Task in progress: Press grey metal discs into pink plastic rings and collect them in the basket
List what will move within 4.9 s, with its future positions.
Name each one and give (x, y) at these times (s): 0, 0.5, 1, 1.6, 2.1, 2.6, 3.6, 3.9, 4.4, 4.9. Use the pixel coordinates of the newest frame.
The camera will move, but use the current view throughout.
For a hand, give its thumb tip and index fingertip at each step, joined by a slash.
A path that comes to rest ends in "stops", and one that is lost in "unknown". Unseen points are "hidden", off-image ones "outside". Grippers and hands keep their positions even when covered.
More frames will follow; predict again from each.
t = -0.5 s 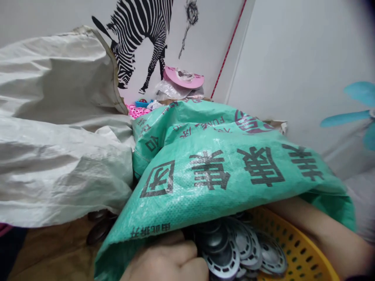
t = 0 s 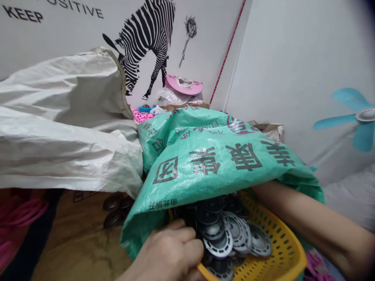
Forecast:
yellow plastic basket: (246, 242) (236, 251) (239, 264) (235, 248) outside hidden outside outside outside outside
pile of grey metal discs: (226, 234) (221, 234) (225, 235) (225, 231) outside outside (93, 238) (100, 235) (104, 244) (104, 244)
left hand: (212, 268)/(188, 268) (211, 280)/(190, 279) outside outside outside unknown

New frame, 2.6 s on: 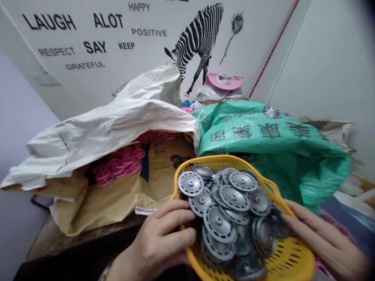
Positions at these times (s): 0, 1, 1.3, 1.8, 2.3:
yellow plastic basket: (240, 222) (164, 163) (167, 159) (163, 151) (157, 156)
pile of grey metal discs: (230, 215) (182, 157) (186, 155) (188, 159) (188, 159)
left hand: (195, 262)/(195, 241) (153, 133)/(153, 137) (159, 129)/(158, 133) (166, 123)/(162, 126) (171, 128)/(163, 130)
right hand: (275, 216)/(259, 202) (193, 170)/(185, 181) (194, 171)/(183, 180) (183, 168)/(171, 176) (174, 176)/(159, 185)

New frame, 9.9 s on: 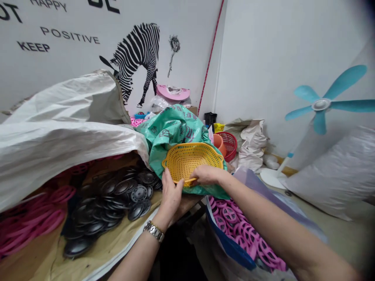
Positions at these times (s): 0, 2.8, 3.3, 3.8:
yellow plastic basket: (193, 163) (203, 171) stops
white sack with brown lining: (70, 156) hidden hidden (25, 173)
right hand: (195, 184)/(194, 184) (137, 225)/(116, 219) (134, 225)/(116, 216) (110, 228)/(108, 210)

